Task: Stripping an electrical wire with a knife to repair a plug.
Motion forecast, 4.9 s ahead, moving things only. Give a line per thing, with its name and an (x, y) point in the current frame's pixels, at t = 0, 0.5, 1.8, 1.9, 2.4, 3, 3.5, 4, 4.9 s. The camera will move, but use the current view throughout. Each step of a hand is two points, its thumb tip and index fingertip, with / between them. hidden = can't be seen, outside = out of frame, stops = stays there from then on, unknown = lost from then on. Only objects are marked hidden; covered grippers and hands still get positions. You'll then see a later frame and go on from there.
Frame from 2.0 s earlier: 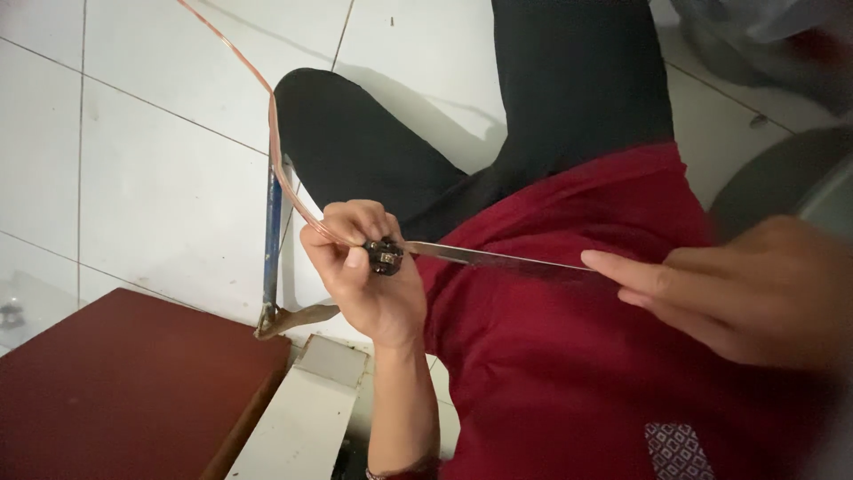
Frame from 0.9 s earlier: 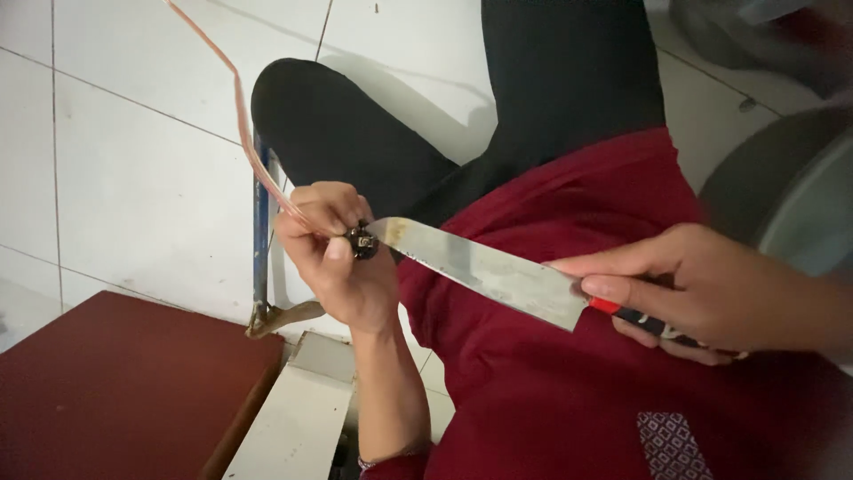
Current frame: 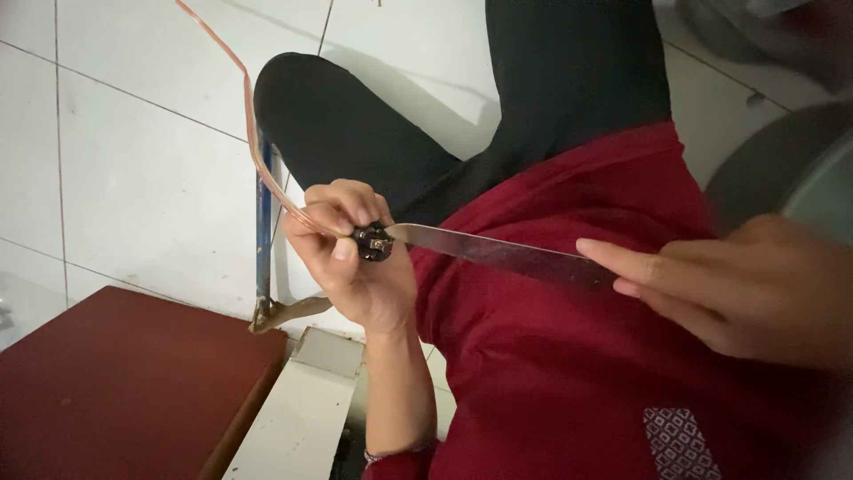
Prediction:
kitchen knife with red and black handle: (546, 264) (546, 268) (550, 292) (545, 296) (549, 108) (404, 80) (478, 67) (586, 58) (688, 191)
black electrical plug insert: (372, 241) (376, 239) (381, 249) (379, 251) (349, 229) (404, 248) (435, 264) (411, 255) (405, 259)
orange electrical wire: (251, 120) (249, 122) (269, 130) (269, 130) (268, 134) (312, 148) (355, 139) (321, 165) (268, 231)
left hand: (350, 239)/(337, 231) (355, 232)/(339, 232) (388, 261)/(369, 247) (388, 260)/(368, 247) (302, 206)/(328, 205) (360, 215)/(386, 226) (397, 233)/(404, 238) (379, 261)/(403, 226) (425, 273)/(375, 244)
right hand: (639, 311)/(564, 267) (638, 319)/(577, 274) (620, 269)/(564, 277) (615, 277)/(556, 283) (511, 216)/(528, 205) (376, 192)/(421, 163) (399, 190)/(448, 170) (617, 166)/(586, 190) (798, 179)/(798, 183)

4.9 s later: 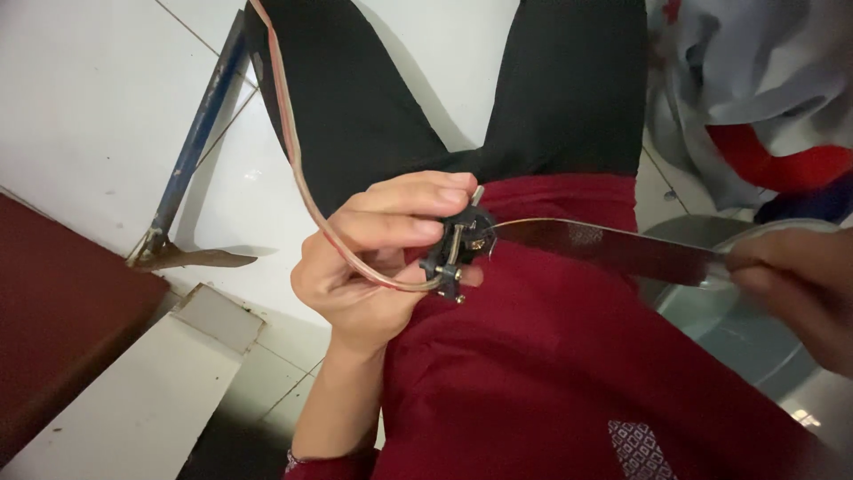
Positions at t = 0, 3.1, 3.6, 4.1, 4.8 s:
kitchen knife with red and black handle: (646, 256) hidden (642, 308) (565, 189) outside
black electrical plug insert: (461, 247) (487, 267) (503, 272) (518, 262) (324, 164)
orange electrical wire: (293, 153) (350, 120) (369, 119) (390, 87) outside
left hand: (473, 269)/(434, 218) (484, 282)/(470, 235) (505, 286)/(487, 234) (500, 266)/(493, 242) (303, 161)/(329, 113)

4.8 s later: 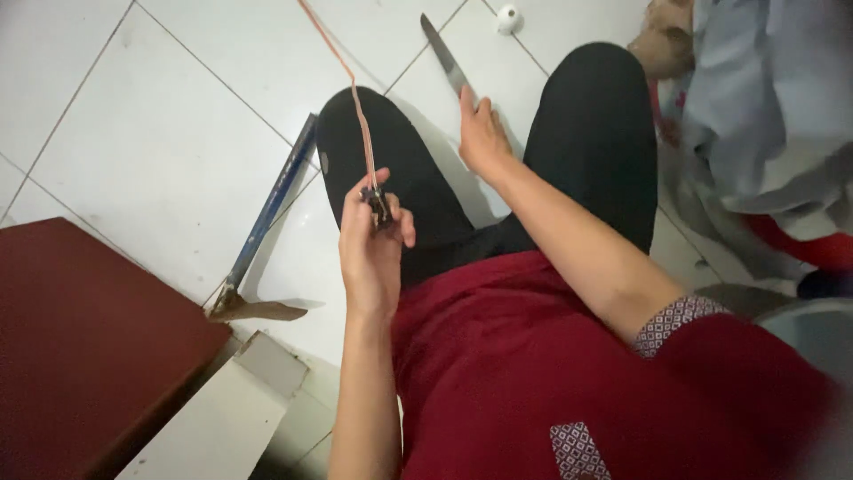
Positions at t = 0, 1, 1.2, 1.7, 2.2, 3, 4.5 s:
kitchen knife with red and black handle: (454, 75) (454, 90) (454, 90) (454, 90) (454, 90) (454, 90) (488, 106)
black electrical plug insert: (377, 207) (421, 207) (420, 206) (403, 198) (371, 205) (432, 202) (388, 242)
orange electrical wire: (355, 93) (363, 58) (349, 48) (327, 22) (291, 12) (256, 74) (271, 122)
white plug cover: (508, 19) (508, 19) (508, 19) (508, 19) (498, 35) (478, 211) hidden
left hand: (363, 203)/(384, 171) (437, 215)/(407, 199) (436, 213)/(403, 193) (424, 198)/(416, 170) (342, 191)/(373, 174) (431, 220)/(416, 185) (350, 224)/(368, 214)
right hand: (469, 137)/(468, 89) (420, 168)/(426, 180) (422, 166)/(426, 180) (432, 142)/(418, 156) (487, 63)/(481, 44) (503, 209)/(481, 175) (510, 138)/(506, 119)

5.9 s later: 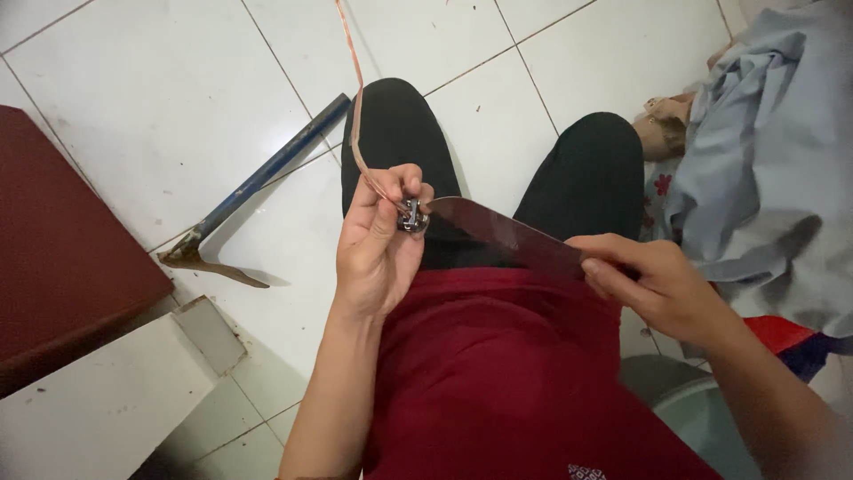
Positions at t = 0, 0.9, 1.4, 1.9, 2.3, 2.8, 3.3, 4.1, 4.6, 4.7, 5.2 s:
kitchen knife with red and black handle: (546, 253) (544, 253) (554, 259) (532, 291) (539, 293) (553, 291) (552, 290) (554, 318) (561, 291) (560, 318) (559, 298)
black electrical plug insert: (412, 216) (419, 215) (418, 208) (428, 220) (430, 218) (435, 210) (434, 214) (465, 234) (457, 222) (461, 231) (458, 221)
orange electrical wire: (359, 100) (364, 94) (389, 98) (398, 98) (402, 96) (390, 99) (388, 96) (435, 105) (425, 107) (428, 111) (429, 114)
left hand: (385, 201)/(394, 195) (396, 201)/(404, 190) (430, 225)/(421, 192) (436, 241)/(435, 210) (441, 236)/(444, 192) (432, 218)/(442, 184) (428, 223)/(441, 188) (461, 248)/(472, 216) (457, 235)/(468, 205) (462, 243)/(473, 213) (456, 234)/(466, 206)
right hand: (591, 269)/(562, 247) (588, 268)/(560, 243) (594, 276)/(567, 248) (580, 304)/(547, 305) (578, 301)/(550, 283) (589, 312)/(569, 278) (591, 314)/(568, 281) (596, 329)/(551, 335) (598, 326)/(574, 297) (598, 331)/(573, 304) (607, 346)/(585, 313)

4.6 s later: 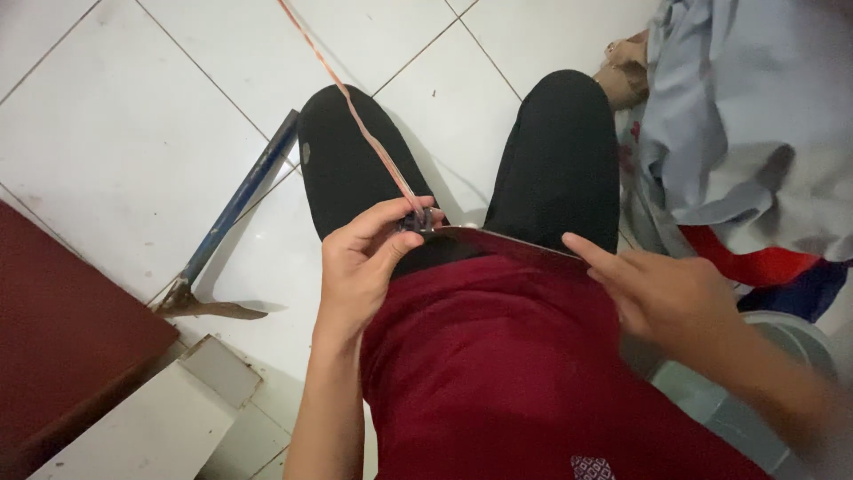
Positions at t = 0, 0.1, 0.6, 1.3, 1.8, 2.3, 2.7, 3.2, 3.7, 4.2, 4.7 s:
kitchen knife with red and black handle: (549, 259) (554, 286) (547, 267) (577, 227) (573, 263) (577, 230) (574, 253) (575, 251) (560, 267) (570, 292) (579, 269)
black electrical plug insert: (417, 221) (422, 230) (420, 218) (424, 227) (422, 222) (423, 218) (428, 234) (433, 236) (432, 235) (442, 240) (446, 244)
orange electrical wire: (353, 109) (357, 113) (362, 115) (359, 122) (349, 128) (349, 112) (352, 100) (359, 107) (366, 106) (365, 106) (368, 114)
left hand: (420, 235)/(425, 201) (426, 242)/(431, 208) (421, 232)/(426, 201) (414, 218)/(425, 197) (417, 225)/(419, 198) (418, 223)/(421, 197) (423, 227)/(429, 203) (428, 234)/(433, 211) (426, 231)/(429, 209) (437, 248)/(441, 224) (438, 242)/(447, 218)
right hand: (590, 289)/(562, 263) (592, 293)/(563, 270) (602, 309)/(574, 279) (648, 269)/(652, 240) (640, 282)/(629, 249) (647, 256)/(639, 223) (645, 315)/(635, 278) (656, 294)/(646, 261) (630, 308)/(618, 269) (638, 343)/(622, 317) (655, 323)/(626, 278)

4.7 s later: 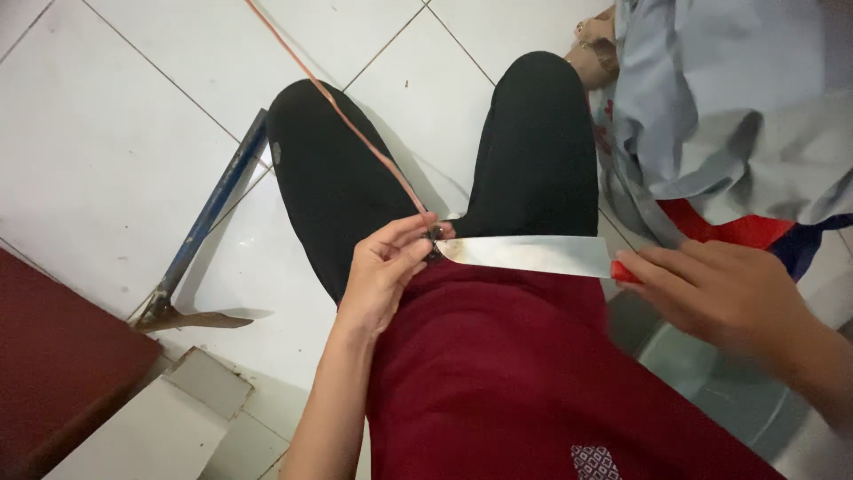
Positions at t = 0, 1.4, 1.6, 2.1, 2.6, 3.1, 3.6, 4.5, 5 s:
kitchen knife with red and black handle: (569, 255) (530, 296) (531, 290) (538, 293) (548, 281) (553, 266) (553, 278) (550, 292) (554, 272)
black electrical plug insert: (433, 241) (428, 264) (429, 264) (437, 267) stops
orange electrical wire: (341, 115) (360, 137) (364, 140) (369, 143) (391, 149) (391, 153) (384, 151) stops
left hand: (425, 241)/(432, 215) (418, 246)/(416, 260) (416, 244)/(416, 255) (428, 252)/(424, 264) (423, 258)/(432, 252) (432, 271)/(431, 259) (438, 276)/(434, 251) (438, 283)/(431, 254) (433, 276)/(430, 255)
right hand: (648, 303)/(616, 260) (583, 319)/(572, 295) (591, 325)/(571, 290) (589, 312)/(578, 308) (609, 328)/(599, 304) (629, 300)/(595, 263) (605, 293)/(597, 284) (601, 297)/(592, 291) (601, 288)/(590, 270)

